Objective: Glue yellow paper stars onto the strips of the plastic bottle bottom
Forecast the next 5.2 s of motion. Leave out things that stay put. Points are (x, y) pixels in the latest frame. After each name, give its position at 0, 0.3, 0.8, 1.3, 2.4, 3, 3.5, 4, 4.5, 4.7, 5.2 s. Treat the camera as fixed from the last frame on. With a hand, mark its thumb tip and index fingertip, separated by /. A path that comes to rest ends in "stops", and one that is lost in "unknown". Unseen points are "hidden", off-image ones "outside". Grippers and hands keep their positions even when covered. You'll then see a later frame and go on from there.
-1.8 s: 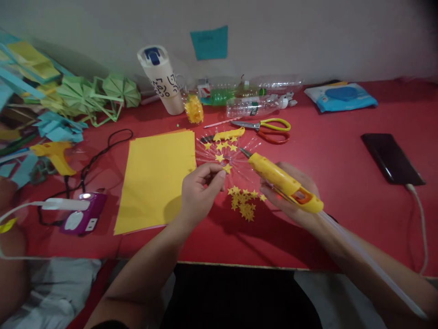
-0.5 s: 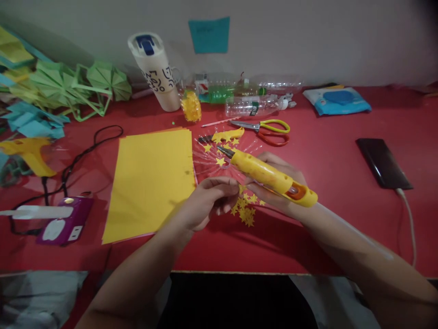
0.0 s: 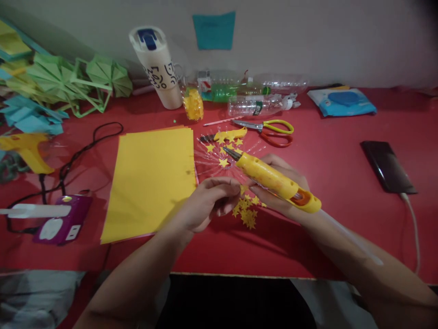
yellow hot glue gun: (275, 180) (275, 180) (267, 149) (254, 154) (249, 153) (257, 146) (260, 146) (261, 146) stops
yellow paper star: (243, 189) (245, 189) (240, 161) (234, 165) hidden hidden hidden (234, 163) (227, 161) (226, 161) (230, 160)
left hand: (244, 188)/(230, 200) (245, 188)/(237, 197) (236, 163)/(230, 155) (232, 164)/(231, 159) (229, 166)/(232, 163) (232, 164)/(230, 160) (225, 166)/(236, 159) (229, 168)/(235, 165) (226, 161)/(229, 161) (226, 161)/(228, 161) (227, 166)/(233, 161)
right hand: (249, 185)/(248, 185) (249, 183)/(252, 185) (248, 157)/(249, 159) (242, 163)/(242, 167) (236, 162)/(249, 167) (239, 158)/(254, 164) (241, 157)/(256, 165) (244, 156)/(255, 163) (244, 157)/(257, 165) stops

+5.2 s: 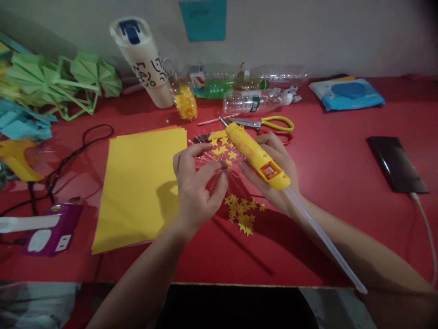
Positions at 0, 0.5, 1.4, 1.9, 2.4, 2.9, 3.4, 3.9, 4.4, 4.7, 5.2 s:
yellow hot glue gun: (256, 155) (272, 144) (315, 143) (278, 170) (305, 181) stops
clear plastic bottle bottom cut into strips: (223, 162) (222, 161) (224, 167) (224, 167) (222, 167) (221, 169) (205, 169) (209, 165) (218, 170) (225, 172) (218, 172)
left hand: (220, 171)/(226, 166) (217, 168)/(220, 156) (176, 159)/(163, 159) (178, 156)/(171, 155) (198, 172)/(201, 167) (213, 172)/(215, 161) (208, 169)/(201, 162) (210, 168)/(207, 156) (214, 168)/(219, 158) (219, 172)/(221, 165) (212, 168)/(216, 163)
right hand: (239, 163)/(249, 169) (245, 154)/(259, 159) (295, 159)/(300, 149) (289, 172)/(277, 162) (247, 166)/(246, 163) (247, 163)/(242, 165) (247, 165)/(242, 166) (235, 183)/(227, 186) (281, 162)/(264, 172) (247, 167)/(243, 161) (234, 191)/(232, 203)

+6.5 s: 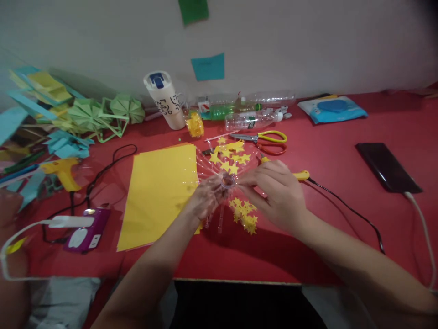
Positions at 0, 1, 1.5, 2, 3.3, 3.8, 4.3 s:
right hand: (239, 181)/(239, 188) (242, 184)/(231, 181) (237, 191)/(225, 184) (241, 186)/(233, 187) (242, 188)/(236, 190) (241, 189)/(245, 189) (241, 183)/(241, 190)

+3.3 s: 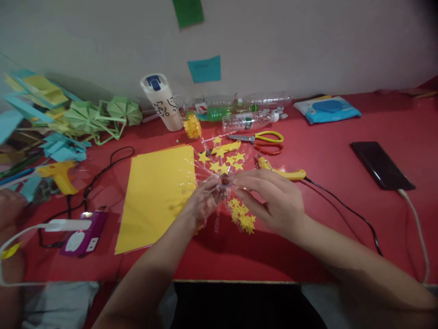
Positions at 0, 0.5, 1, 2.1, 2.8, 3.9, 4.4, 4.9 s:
clear plastic bottle bottom cut into strips: (224, 181) (226, 180) (225, 184) (213, 183) (216, 184) (217, 179) (217, 185) (217, 188)
left hand: (223, 178)/(220, 177) (222, 179)/(220, 177) (222, 181)/(218, 182) (217, 179)/(214, 167) (219, 179)/(218, 175) (216, 177)/(218, 174) (218, 183)/(214, 177) unknown
right hand: (238, 188)/(232, 190) (237, 189)/(240, 189) (238, 183)/(238, 191) (268, 164)/(264, 179) (255, 165)/(248, 171) (250, 179)/(241, 182) (240, 182)/(241, 196) (237, 191)/(228, 188)

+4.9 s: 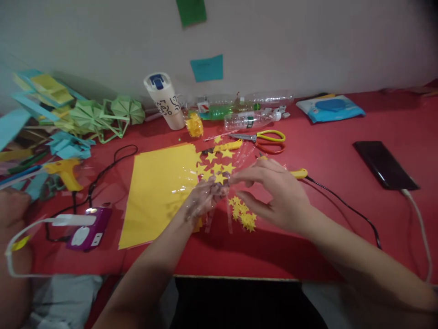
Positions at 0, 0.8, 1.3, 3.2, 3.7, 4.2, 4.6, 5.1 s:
right hand: (239, 188)/(229, 185) (241, 189)/(239, 197) (237, 186)/(234, 185) (232, 195)/(229, 202) (236, 185)/(237, 198) (231, 191)/(228, 193) (233, 193)/(225, 192) (235, 191)/(225, 192)

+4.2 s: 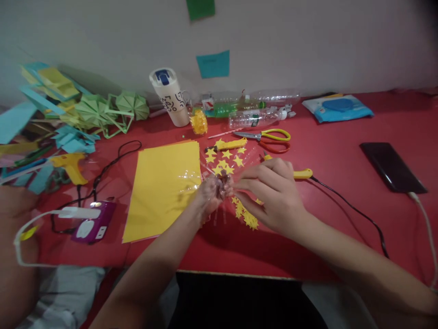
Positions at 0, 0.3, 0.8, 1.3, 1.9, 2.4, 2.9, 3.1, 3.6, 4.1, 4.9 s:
left hand: (228, 177)/(223, 177) (227, 174)/(223, 177) (225, 175)/(222, 175) (226, 173)/(223, 176) (225, 174)/(221, 175) (226, 176)/(221, 174) (220, 169)/(220, 178) (222, 171)/(219, 177) (222, 168)/(220, 177) (223, 171)/(222, 179) (232, 178)/(224, 180)
right hand: (236, 188)/(233, 190) (238, 190)/(230, 189) (240, 188)/(231, 189) (242, 188)/(237, 200) (244, 190)/(236, 188) (233, 189)/(233, 192) (248, 184)/(242, 185) (241, 188)/(237, 191) (239, 190)/(238, 196) (256, 176)/(250, 183) (242, 187)/(243, 196)

